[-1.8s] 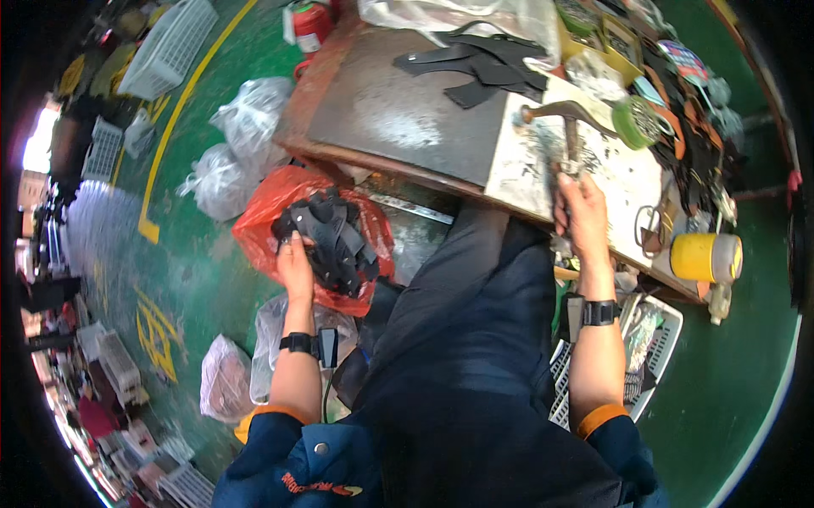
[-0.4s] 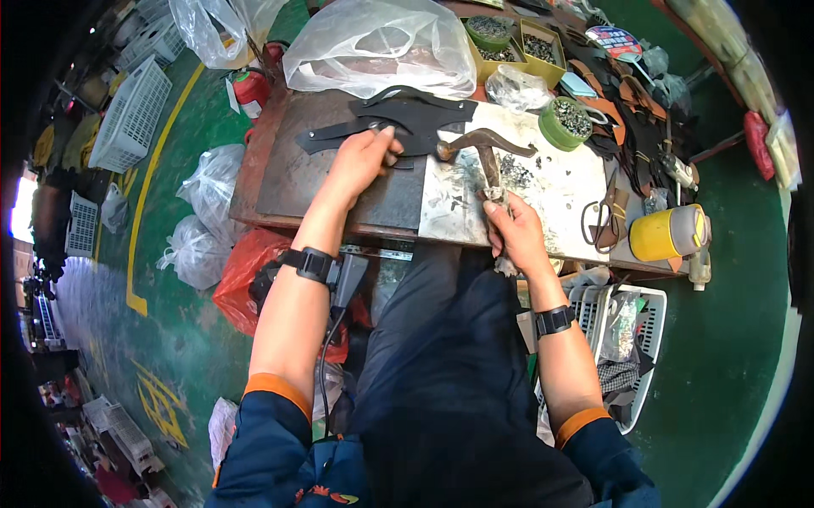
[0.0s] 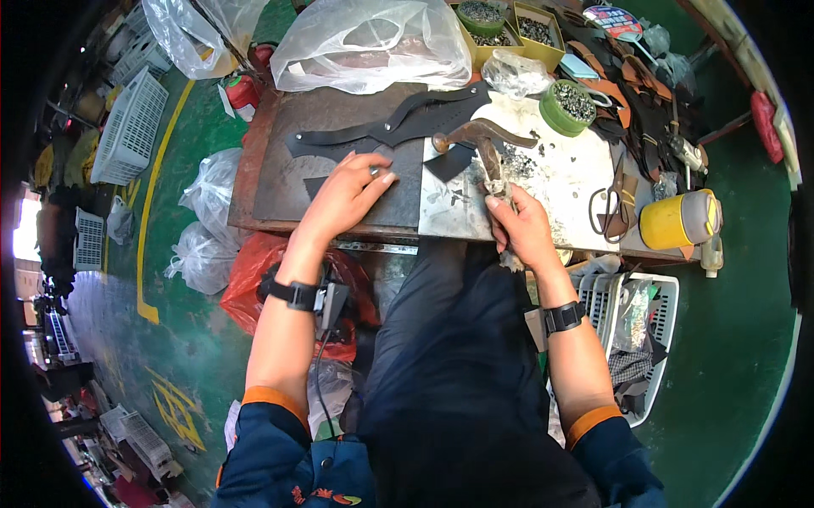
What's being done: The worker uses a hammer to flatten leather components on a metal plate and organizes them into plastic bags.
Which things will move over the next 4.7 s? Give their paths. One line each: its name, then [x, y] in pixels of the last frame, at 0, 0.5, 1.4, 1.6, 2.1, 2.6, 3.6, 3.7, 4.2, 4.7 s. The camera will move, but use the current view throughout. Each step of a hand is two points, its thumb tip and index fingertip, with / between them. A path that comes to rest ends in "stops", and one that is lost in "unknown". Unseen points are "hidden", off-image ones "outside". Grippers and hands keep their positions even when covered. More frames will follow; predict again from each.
claw hammer with cloth-wrapped handle: [493, 173] [492, 172] [474, 121] [364, 151] [433, 160] [368, 170] [319, 129] [346, 113] [456, 160] [469, 162]
small metal rivet punch: [375, 170] [303, 168] [335, 160] [341, 159] [337, 168] [347, 173] [343, 175] [340, 174] [341, 148] hidden
black leather sandal upper: [350, 145] [334, 159] [332, 153] [329, 150] [333, 157] [326, 155] [325, 156] [327, 153] [347, 169] [272, 276]
left hand: [385, 178]/[392, 180] [324, 169]/[321, 173] [348, 166]/[342, 169] [353, 167]/[345, 171] [351, 174]/[350, 176] [357, 181]/[352, 182] [355, 175]/[351, 182] [353, 175]/[350, 183] [340, 160]/[326, 164] [238, 286]/[255, 290]
right hand: [489, 201]/[485, 202] [491, 201]/[485, 198] [444, 200]/[435, 163] [388, 190]/[390, 161] [435, 206]/[432, 194] [402, 215]/[403, 202] [328, 138]/[344, 124] [356, 140]/[368, 133] [457, 195]/[456, 190] [462, 192]/[461, 189]

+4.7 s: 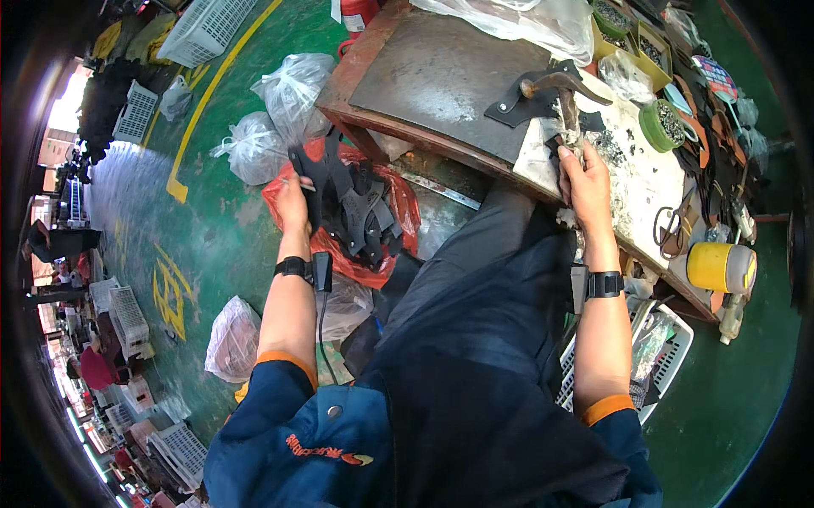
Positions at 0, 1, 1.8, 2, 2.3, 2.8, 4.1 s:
claw hammer with cloth-wrapped handle: [570, 124] [621, 145] [609, 134] [607, 133] [589, 105] [522, 81] [475, 80]
black leather sandal upper: [537, 102] [536, 85] [435, 55] [435, 57] [433, 58] stops
left hand: [287, 175]/[303, 185] [511, 117]/[498, 110] [438, 68]/[431, 74] [442, 71]/[434, 77] [446, 77]/[435, 81] [456, 89]/[443, 92] [450, 82]/[440, 85]
right hand: [556, 148]/[554, 146] [609, 152]/[602, 149] [595, 152]/[588, 143] [594, 152]/[584, 143] [581, 135]/[567, 127] [524, 109]/[517, 105] [489, 117]/[493, 109]

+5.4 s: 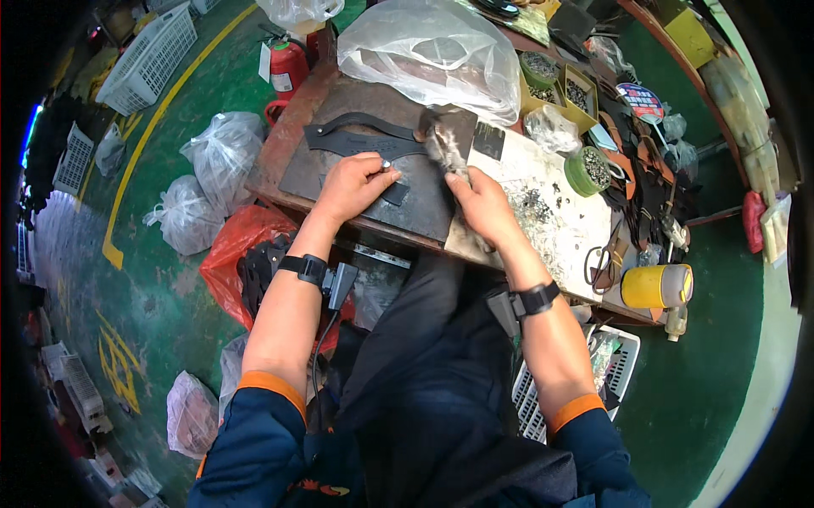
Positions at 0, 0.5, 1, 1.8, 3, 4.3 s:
claw hammer with cloth-wrapped handle: [449, 152] [532, 127] [451, 128] [527, 196] [559, 200] [552, 203]
small metal rivet punch: [387, 165] [402, 192] [401, 189] [390, 175] [526, 181] [526, 181]
black leather sandal upper: [371, 145] [398, 165] [392, 161] [402, 168] [392, 167] hidden
red plastic bag of leather pieces: [257, 267] [257, 267] [257, 267] [257, 267] [257, 267] [278, 285]
left hand: [394, 176]/[386, 174] [409, 203]/[397, 202] [409, 204]/[393, 204] [399, 189]/[388, 193] [500, 159]/[493, 143] [293, 325]/[295, 322]
right hand: [462, 166]/[463, 165] [516, 173]/[496, 162] [442, 154]/[437, 168] [528, 221]/[536, 212] [563, 260]/[572, 243] [578, 252]/[589, 234]

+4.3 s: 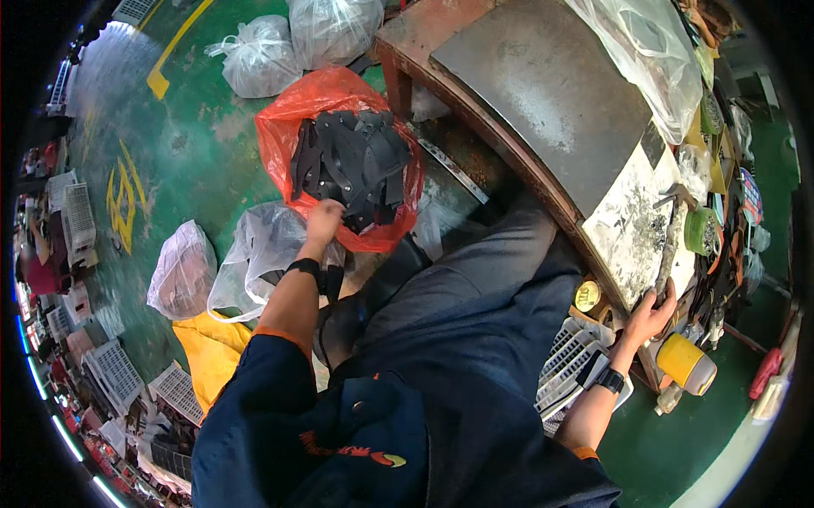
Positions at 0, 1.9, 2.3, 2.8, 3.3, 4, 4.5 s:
red plastic bag of leather pieces: [341, 159] [366, 163] [354, 164] [348, 159] [341, 170] [366, 167] [367, 166]
left hand: [339, 208]/[342, 206] [332, 157]/[333, 159] [304, 194]/[296, 173] [278, 109]/[274, 86] [234, 143]/[218, 110] [291, 141]/[297, 156] [397, 192]/[410, 190]
right hand: [656, 291]/[672, 282] [441, 230]/[426, 230] [437, 238]/[423, 237] [427, 237]/[414, 238] [436, 250]/[432, 265] [460, 226]/[443, 222] [501, 257]/[486, 236]

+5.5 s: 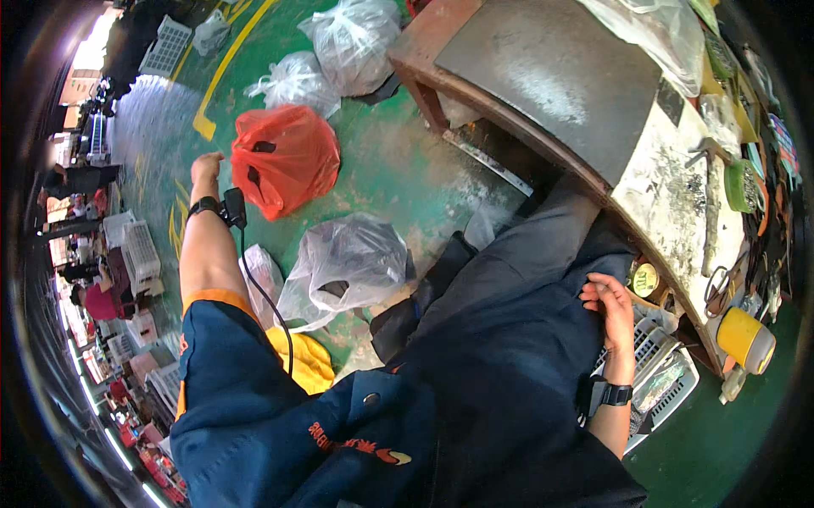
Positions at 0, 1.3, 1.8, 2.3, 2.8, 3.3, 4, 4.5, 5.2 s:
translucent bag of black leather pieces: [346, 267] [411, 217] [416, 206] [421, 224] [425, 219] [409, 214] [419, 211] stops
empty translucent plastic bag: [651, 36] [651, 36] [651, 36] [651, 36] outside [506, 54] [332, 336] [378, 294] [378, 302]
left hand: [220, 154]/[218, 159] [481, 263]/[492, 214] [454, 259]/[475, 226] [495, 166]/[523, 156] [613, 15]/[617, 5] [268, 165]/[272, 146] [372, 304]/[380, 294] [406, 267]/[409, 262] [316, 201]/[329, 194]
right hand: [598, 284]/[588, 277] [499, 222]/[502, 197] [482, 219]/[482, 215] [483, 229]/[472, 216] [482, 230]/[473, 217] [491, 227]/[482, 217] [503, 221]/[493, 213] [516, 214]/[506, 209] [499, 214]/[487, 207]

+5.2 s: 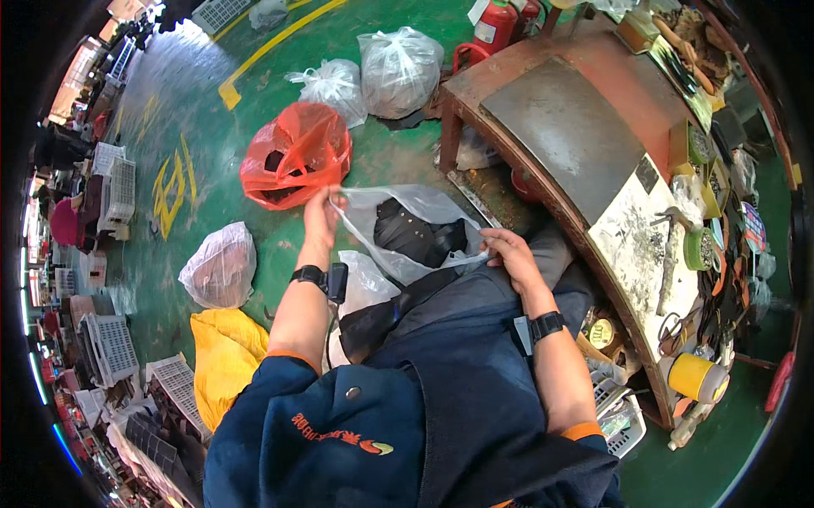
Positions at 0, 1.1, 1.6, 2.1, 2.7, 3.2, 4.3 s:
translucent bag of black leather pieces: [413, 231] [753, 144] [686, 157] [641, 117] [616, 129] [615, 131] [611, 136]

